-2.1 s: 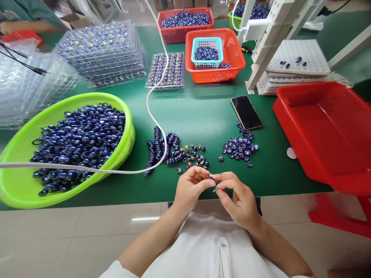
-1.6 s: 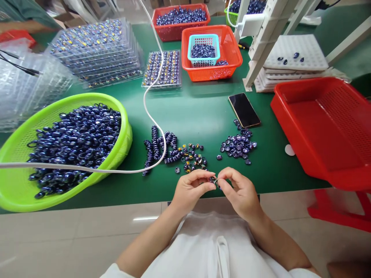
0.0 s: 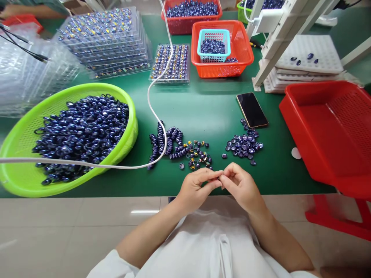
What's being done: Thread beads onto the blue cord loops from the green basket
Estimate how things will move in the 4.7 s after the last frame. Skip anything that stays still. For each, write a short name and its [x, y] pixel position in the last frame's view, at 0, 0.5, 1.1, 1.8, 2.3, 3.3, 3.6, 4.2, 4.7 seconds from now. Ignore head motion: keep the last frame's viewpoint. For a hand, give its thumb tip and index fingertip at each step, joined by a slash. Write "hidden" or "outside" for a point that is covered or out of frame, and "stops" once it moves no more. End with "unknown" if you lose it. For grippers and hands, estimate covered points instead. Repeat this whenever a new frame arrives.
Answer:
blue loop with blue and gold beads: [221, 181] [216, 176] [218, 179] [217, 180] [220, 181] [217, 184] [220, 181] stops
left hand: [221, 182]/[225, 174] [218, 174]/[218, 171] [218, 178]/[217, 177] [218, 175]/[221, 171] [221, 185]/[225, 178] [218, 176]/[221, 176] [219, 176]/[220, 173] [218, 177]/[219, 174] [217, 179]/[219, 176]
right hand: [220, 175]/[225, 180] [219, 180]/[220, 179] [222, 180]/[221, 179] [225, 181]/[220, 179] [223, 179]/[226, 183] [225, 186]/[219, 185] [227, 183]/[221, 179] [226, 180]/[219, 175] [226, 180]/[219, 175]

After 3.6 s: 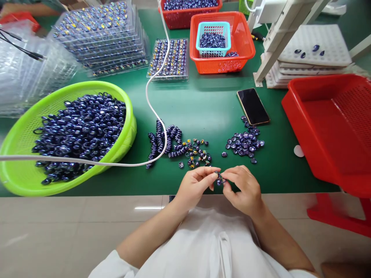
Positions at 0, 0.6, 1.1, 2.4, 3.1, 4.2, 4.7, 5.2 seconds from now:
round blue cap bead: [253, 161] [253, 161] [253, 161] [253, 161] [253, 160] [219, 172] [223, 172] hidden
left hand: [219, 175]/[220, 172] [218, 176]/[219, 173] [216, 178]/[219, 175] [215, 182]/[219, 180] [218, 173]/[219, 172] [217, 173]/[216, 170] [218, 178]/[223, 172] [215, 181]/[220, 178]
right hand: [227, 182]/[221, 178] [225, 180]/[218, 174] [225, 179]/[218, 175] [222, 179]/[220, 181] [254, 163]/[251, 160] [222, 177]/[222, 174] [224, 174]/[222, 171] [221, 179]/[218, 176]

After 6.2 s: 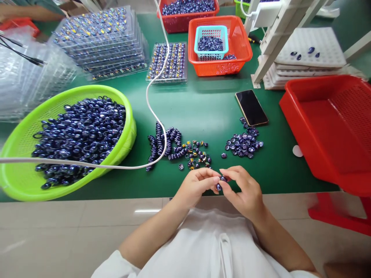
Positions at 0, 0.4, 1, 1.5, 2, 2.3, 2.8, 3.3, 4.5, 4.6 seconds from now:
blue loop with blue and gold beads: [220, 184] [222, 188] [217, 189] [185, 183] hidden hidden hidden hidden hidden hidden
blue loop with blue and gold beads: hidden hidden hidden hidden hidden [207, 160] [224, 181] [225, 184] [215, 183] [219, 184]
left hand: [220, 178]/[220, 179] [221, 187]/[221, 175] [226, 199]/[225, 183] [190, 189]/[191, 176] [110, 148]/[92, 132] [186, 173]/[187, 163] [223, 185]/[225, 178] [224, 187]/[223, 180] [210, 184]/[209, 181] [202, 180]/[202, 176]
right hand: [223, 181]/[221, 174] [222, 186]/[219, 181] [220, 193]/[215, 188] [211, 189]/[202, 176] [212, 160]/[202, 154] [214, 163]/[207, 161] [228, 182]/[224, 173] [227, 187]/[224, 183] [220, 184]/[218, 185] [222, 184]/[221, 185]

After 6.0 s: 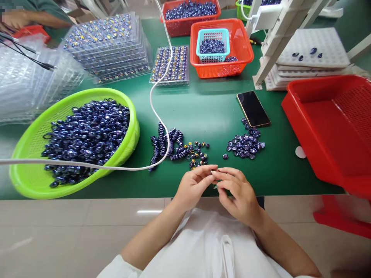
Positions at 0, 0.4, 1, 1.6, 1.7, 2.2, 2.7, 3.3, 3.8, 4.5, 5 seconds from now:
blue loop with blue and gold beads: [215, 185] [220, 178] [219, 179] [217, 178] [216, 177] [215, 181] [218, 180] [216, 186] [218, 185] stops
left hand: [216, 176]/[218, 168] [219, 182]/[224, 174] [217, 180]/[223, 175] [216, 176]/[216, 172] [215, 175]/[215, 172] [217, 178]/[217, 176] [217, 177]/[222, 171] [218, 177]/[220, 177] stops
right hand: [222, 189]/[217, 189] [226, 179]/[225, 182] [223, 178]/[225, 181] [221, 174]/[220, 175] [224, 175]/[222, 174] [221, 185]/[219, 182] [224, 179]/[223, 181] [225, 182]/[221, 179] [227, 190]/[214, 189] [225, 191]/[214, 184] [228, 189]/[220, 186]

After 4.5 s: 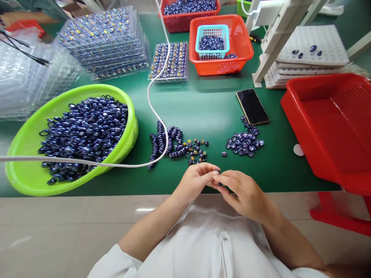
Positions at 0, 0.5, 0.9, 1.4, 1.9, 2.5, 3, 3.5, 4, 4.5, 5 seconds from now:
blue loop with blue and gold beads: [218, 181] [218, 184] [221, 180] [219, 180] [218, 181] [220, 182] [218, 178] [208, 170] [215, 175] [215, 174] [219, 176]
round blue cap bead: [224, 154] [224, 154] [224, 154] [224, 154] [224, 154] [224, 154] [224, 154] [224, 155] [221, 165] [217, 171] [219, 172]
left hand: [222, 173]/[220, 172] [220, 173]/[220, 172] [219, 176]/[220, 174] [217, 178]/[221, 174] [215, 181]/[221, 176] [217, 180]/[222, 177] [214, 177]/[220, 175] [207, 169]/[209, 165] [215, 173]/[217, 169] [215, 173]/[215, 167] [214, 179]/[221, 170]
right hand: [223, 188]/[213, 180] [226, 185]/[219, 183] [228, 181]/[224, 178] [226, 181]/[221, 177] [225, 180]/[221, 176] [224, 179]/[221, 180] [221, 176]/[219, 178] [226, 156]/[221, 154] [223, 169]/[221, 166] [222, 178]/[219, 173] [221, 174]/[219, 171]

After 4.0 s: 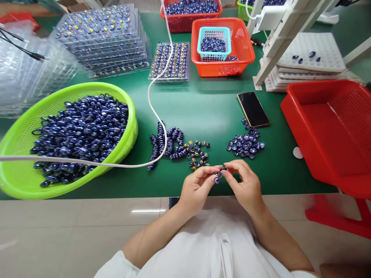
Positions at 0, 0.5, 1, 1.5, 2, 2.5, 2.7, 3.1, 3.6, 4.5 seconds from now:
blue loop with blue and gold beads: [217, 178] [217, 177] [222, 179] [222, 184] [222, 176] [221, 185] [221, 184] [221, 185] [218, 188] hidden
left hand: [218, 176]/[219, 172] [218, 176]/[218, 169] [217, 182]/[225, 173] [216, 183]/[223, 179] [221, 183]/[222, 170] [220, 178]/[220, 180] [220, 180]/[220, 172] [227, 194]/[231, 180] [226, 195]/[227, 182] [99, 144]/[75, 130]
right hand: [225, 172]/[224, 168] [224, 180]/[222, 176] [223, 177]/[222, 174] [220, 181]/[218, 175] [224, 176]/[221, 172] [222, 183]/[219, 173] [223, 183]/[218, 177] [222, 189]/[218, 188] [221, 191]/[217, 191] [220, 162]/[214, 158]

